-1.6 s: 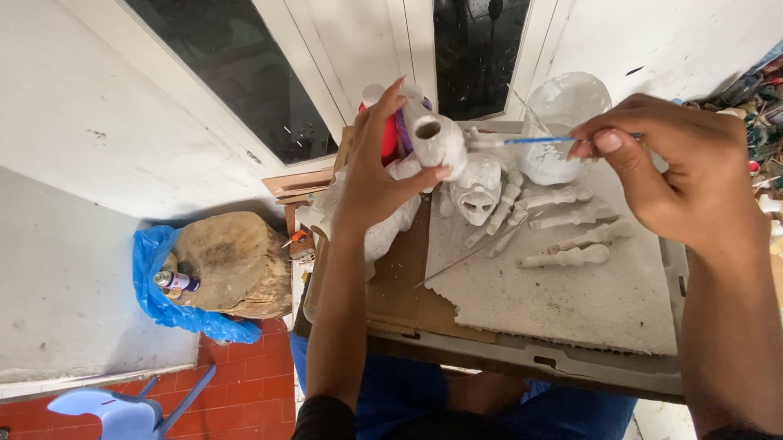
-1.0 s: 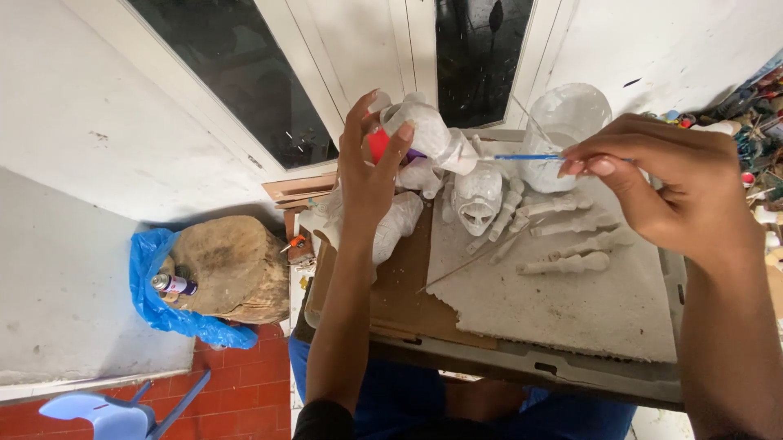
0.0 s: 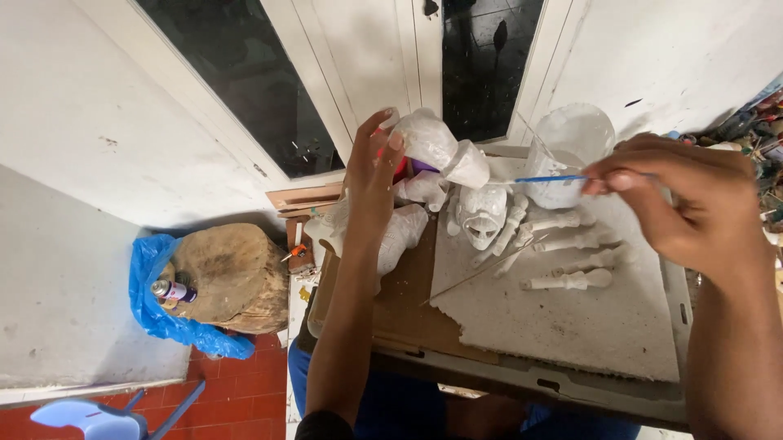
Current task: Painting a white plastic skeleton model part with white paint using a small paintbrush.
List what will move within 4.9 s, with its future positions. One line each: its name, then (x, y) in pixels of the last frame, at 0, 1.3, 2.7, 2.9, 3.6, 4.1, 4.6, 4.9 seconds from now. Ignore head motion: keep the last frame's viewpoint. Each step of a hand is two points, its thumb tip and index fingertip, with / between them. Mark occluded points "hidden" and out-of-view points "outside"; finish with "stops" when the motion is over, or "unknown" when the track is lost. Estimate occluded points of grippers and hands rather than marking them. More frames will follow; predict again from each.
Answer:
white plastic skeleton torso part: (438, 145) (441, 162) (439, 166) (438, 166) (437, 167) (436, 167) (434, 167) (429, 164)
small blue paintbrush: (557, 178) (600, 154) (534, 162) (518, 174) (503, 177) (501, 177) (507, 175) (528, 180)
left hand: (399, 136)/(394, 112) (397, 152)/(399, 122) (394, 149)/(403, 128) (394, 148)/(402, 127) (395, 149)/(400, 125) (394, 149)/(399, 127) stops
right hand: (611, 176)/(590, 181) (638, 113)/(632, 146) (672, 165)/(622, 168) (586, 193)/(561, 181) (559, 198)/(539, 188) (553, 195)/(535, 186) (564, 188)/(546, 182) (586, 174)/(570, 178)

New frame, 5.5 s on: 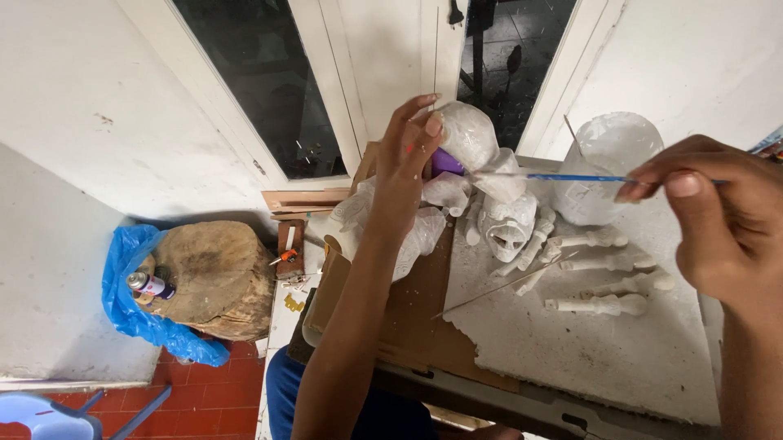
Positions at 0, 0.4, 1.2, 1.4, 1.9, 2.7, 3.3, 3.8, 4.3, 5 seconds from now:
white plastic skeleton torso part: (477, 147) (482, 149) (487, 154) (490, 158) (491, 160) (488, 158) (488, 166) (496, 181) (502, 176) (493, 176)
small blue paintbrush: (590, 178) (595, 174) (647, 162) (649, 167) (708, 123) (662, 143) (654, 142) (664, 150) (628, 179) (647, 171)
left hand: (439, 122)/(438, 99) (441, 124)/(441, 101) (443, 133)/(444, 98) (449, 140)/(450, 100) (440, 140)/(447, 99) (428, 137)/(442, 99) (431, 144)/(447, 105) (437, 175)/(456, 99) (458, 178)/(463, 107) (434, 172)/(450, 96)
right hand: (672, 169)/(637, 178) (683, 172)/(643, 171) (680, 140)/(662, 141) (665, 140)/(668, 160) outside/(754, 107) outside/(757, 131) outside/(746, 138) outside/(764, 142) (779, 154)/(720, 168) outside/(749, 156)

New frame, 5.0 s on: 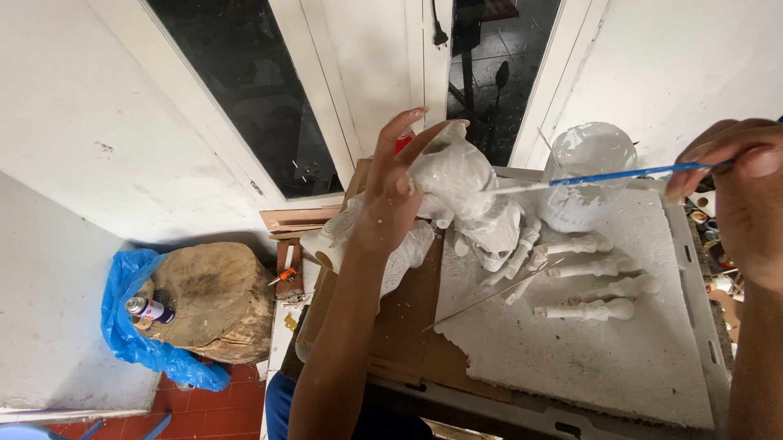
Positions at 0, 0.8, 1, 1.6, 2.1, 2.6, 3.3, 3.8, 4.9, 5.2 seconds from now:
white plastic skeleton torso part: (465, 186) (460, 182) (460, 184) (442, 163) (440, 162) (449, 159) (452, 156) (433, 151) stops
small blue paintbrush: (614, 176) (620, 185) (616, 199) (627, 190) (623, 183) (614, 172) (603, 171) (602, 175) (577, 186) (572, 179)
left hand: (408, 184)/(421, 113) (370, 195)/(414, 110) (394, 172)/(414, 111) (400, 152)/(407, 107) (370, 152)/(389, 109) (397, 152)/(399, 113) (414, 153)/(404, 116) (380, 142)/(385, 117) (395, 136)/(389, 120) (395, 135)/(390, 123)
right hand: (747, 149)/(705, 158) (774, 153)/(723, 168) (745, 156)/(696, 176) (747, 148)/(718, 154) (745, 143)/(712, 151) (745, 148)/(707, 153) (697, 144)/(656, 161) (709, 143)/(672, 157) (647, 172)/(610, 173) (639, 176)/(603, 174)

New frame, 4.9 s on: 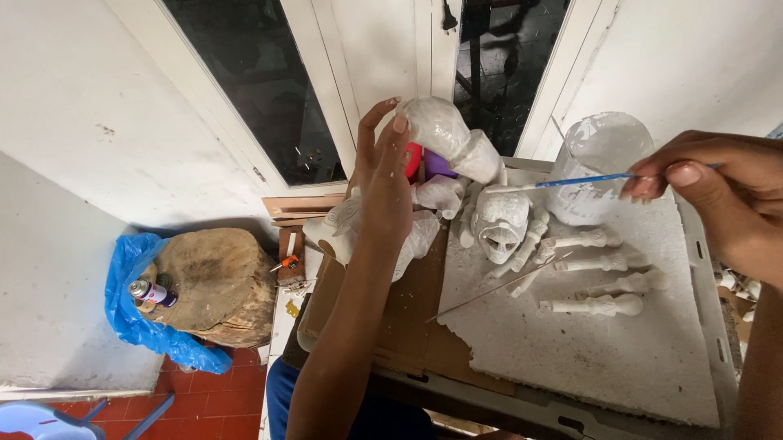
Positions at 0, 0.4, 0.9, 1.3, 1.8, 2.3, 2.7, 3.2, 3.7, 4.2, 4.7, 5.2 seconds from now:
small blue paintbrush: (593, 178) (589, 171) (573, 173) (558, 184) (551, 182) (566, 172) (564, 177) (581, 174) (580, 189) (582, 183) (643, 163) (642, 159)
left hand: (402, 121)/(397, 105) (403, 120)/(397, 108) (419, 126)/(405, 108) (422, 128)/(407, 114) (424, 127)/(406, 113) (423, 128)/(406, 115) (424, 129)/(405, 115) (418, 127)/(404, 127) (414, 125)/(401, 111) (420, 125)/(406, 110) (418, 125)/(414, 111) (391, 124)/(401, 110)
right hand: (671, 165)/(629, 165) (662, 169)/(623, 166) (643, 177)/(605, 163) (624, 190)/(590, 175) (592, 195)/(568, 182) (615, 179)/(589, 167) (613, 185)/(586, 181) (636, 173)/(608, 174) (627, 187)/(598, 195) (633, 188)/(605, 186) (703, 151)/(668, 166) (708, 141)/(667, 155)

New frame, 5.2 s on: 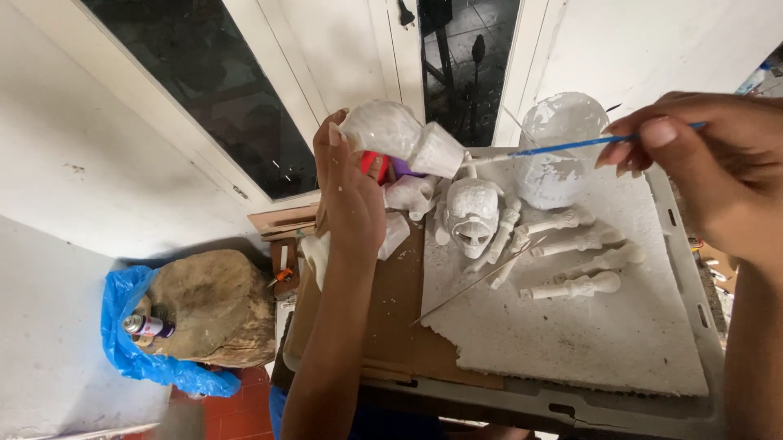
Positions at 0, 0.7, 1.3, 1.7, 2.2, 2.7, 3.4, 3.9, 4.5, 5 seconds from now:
white plastic skeleton torso part: (399, 134) (421, 106) (420, 115) (434, 128) (436, 156) (440, 178) (437, 181) stops
small blue paintbrush: (581, 144) (593, 93) (652, 76) (579, 150) (646, 92) (644, 118) (618, 130) (528, 176) (565, 162) (555, 169)
left hand: (335, 137)/(346, 120) (393, 156)/(386, 133) (365, 141)/(374, 125) (376, 133)/(388, 128) (386, 141)/(388, 139) (406, 151)/(390, 155) (407, 152)/(380, 165) (402, 150)/(381, 178) stops
right hand: (640, 120)/(606, 138) (681, 89)/(643, 88) (736, 56)/(696, 67) (590, 131)/(596, 149) (693, 53)/(663, 84) (705, 52)/(688, 82) (719, 84)/(676, 106) (574, 150)/(561, 166) (614, 129)/(595, 148) (607, 141)/(587, 154)

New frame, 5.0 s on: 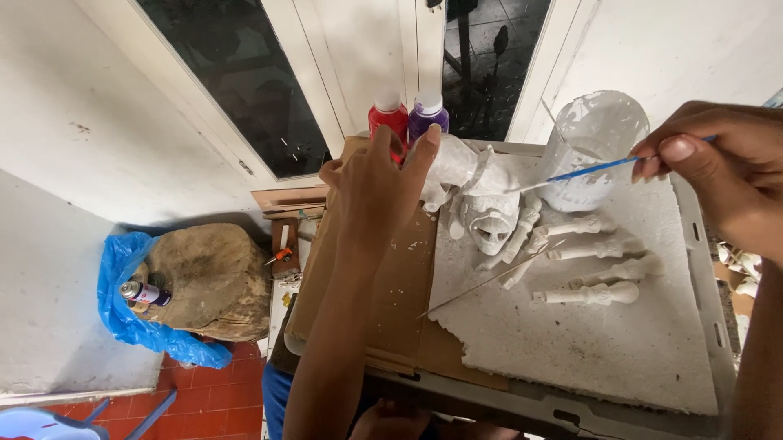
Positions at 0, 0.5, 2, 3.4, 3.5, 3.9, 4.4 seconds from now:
small blue paintbrush: (599, 167) (595, 161) (560, 191) (559, 179) (593, 169) (590, 168) (580, 171)
right hand: (664, 142)/(637, 154) (668, 134)/(636, 146) (610, 191)/(584, 188) (625, 176)/(613, 183) (654, 164)/(632, 172) (654, 160)/(628, 167) (645, 168)/(621, 169)

